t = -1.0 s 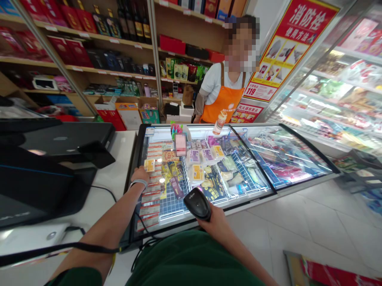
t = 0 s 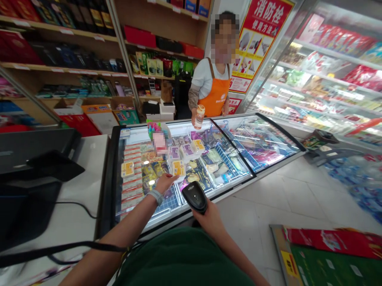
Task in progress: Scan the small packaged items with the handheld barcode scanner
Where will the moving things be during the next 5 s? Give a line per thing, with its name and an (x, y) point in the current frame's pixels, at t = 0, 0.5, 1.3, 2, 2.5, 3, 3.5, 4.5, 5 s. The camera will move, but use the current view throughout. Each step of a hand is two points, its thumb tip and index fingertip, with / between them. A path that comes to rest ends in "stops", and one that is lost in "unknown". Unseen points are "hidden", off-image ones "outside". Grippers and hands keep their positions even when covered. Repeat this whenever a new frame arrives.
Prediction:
black handheld barcode scanner: (195, 197) (190, 198) (160, 206) (157, 204) (155, 204) (155, 206) (155, 205) (156, 201) (167, 201)
clear packet with yellow label: (178, 168) (171, 171) (141, 188) (140, 188) (139, 189) (140, 190) (139, 188) (136, 182) (126, 169)
left hand: (176, 175)/(174, 177) (167, 177)/(167, 179) (135, 199)/(132, 196) (134, 199)/(130, 198) (132, 200)/(128, 200) (132, 201)/(128, 200) (131, 200)/(128, 199) (129, 191)/(128, 193) (124, 169)/(124, 168)
right hand: (195, 209)/(195, 204) (190, 211)/(191, 205) (166, 219)/(164, 211) (162, 216)/(162, 209) (162, 216)/(161, 210) (161, 218)/(160, 211) (163, 217)/(160, 211) (162, 213)/(161, 207) (173, 215)/(171, 209)

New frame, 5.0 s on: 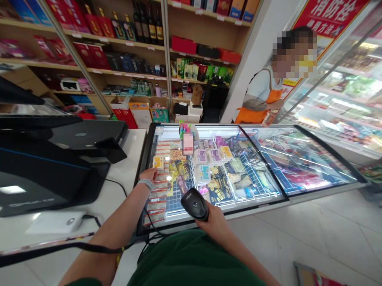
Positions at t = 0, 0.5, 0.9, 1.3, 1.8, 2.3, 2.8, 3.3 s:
black handheld barcode scanner: (195, 204) (199, 207) (203, 207) (212, 212) (202, 209) (188, 208) stops
clear packet with blue label: (204, 172) (204, 172) (204, 172) (204, 173) (185, 179) (165, 187) stops
right hand: (199, 219)/(198, 213) (204, 223)/(203, 216) (208, 224)/(208, 217) (215, 229)/(214, 220) (205, 225)/(205, 217) (193, 223)/(191, 214) stops

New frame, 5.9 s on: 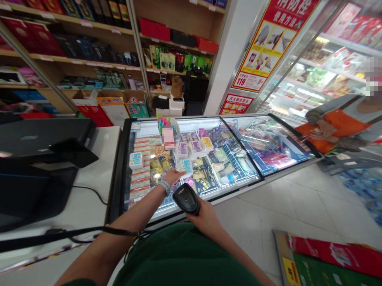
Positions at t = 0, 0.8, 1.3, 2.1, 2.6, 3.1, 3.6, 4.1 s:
black handheld barcode scanner: (186, 199) (172, 197) (164, 198) (167, 197) (171, 197) (181, 196) (207, 192) (208, 190)
clear packet with blue label: hidden (147, 178) (136, 182) (141, 180) (132, 164) (135, 160) stops
right hand: (190, 213)/(190, 206) (177, 210)/(175, 203) (170, 211)/(169, 203) (173, 211)/(170, 203) (174, 210)/(174, 202) (184, 210)/(184, 204) (207, 203)/(208, 199) (206, 201)/(208, 199)

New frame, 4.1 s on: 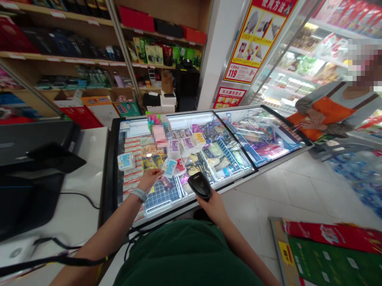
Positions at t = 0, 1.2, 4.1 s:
black handheld barcode scanner: (200, 186) (160, 193) (191, 189)
clear packet with blue label: (169, 168) (126, 177) (121, 160)
left hand: (165, 170)/(164, 173) (121, 183)/(122, 184) unknown
right hand: (198, 197)/(200, 195) (165, 205)/(163, 198) (190, 201)/(192, 197)

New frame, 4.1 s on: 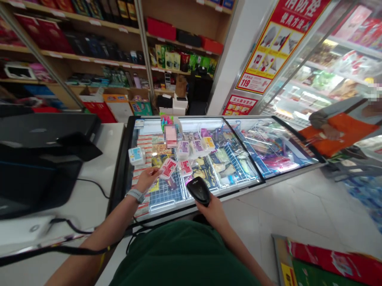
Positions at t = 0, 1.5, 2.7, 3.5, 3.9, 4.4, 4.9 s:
black handheld barcode scanner: (199, 191) (173, 190) (183, 199) (223, 198) (210, 194) (181, 194) (171, 194)
clear packet with red label: hidden (139, 167) (134, 154) stops
clear packet with red label: (186, 167) (186, 167) (186, 167) (178, 169) (174, 170) (153, 175) (145, 177)
right hand: (198, 202)/(199, 198) (174, 203)/(174, 194) (185, 212)/(185, 205) (220, 207)/(221, 205) (208, 204)/(209, 201) (184, 206)/(183, 200) (175, 205)/(175, 199)

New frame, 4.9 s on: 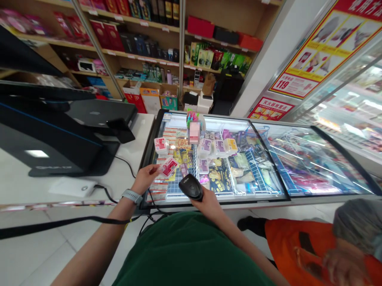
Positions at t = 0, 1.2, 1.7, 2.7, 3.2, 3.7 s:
black handheld barcode scanner: (191, 188) (202, 189) (217, 192) (224, 195) (218, 191) (194, 184)
clear packet with red label: (169, 167) hidden (159, 143) stops
clear packet with purple label: (204, 165) (204, 165) (204, 165) (205, 165) (193, 165) (176, 163)
right hand: (193, 199)/(193, 193) (202, 200)/(203, 195) (216, 203)/(217, 199) (222, 205)/(224, 203) (216, 202)/(218, 198) (195, 195)/(196, 190)

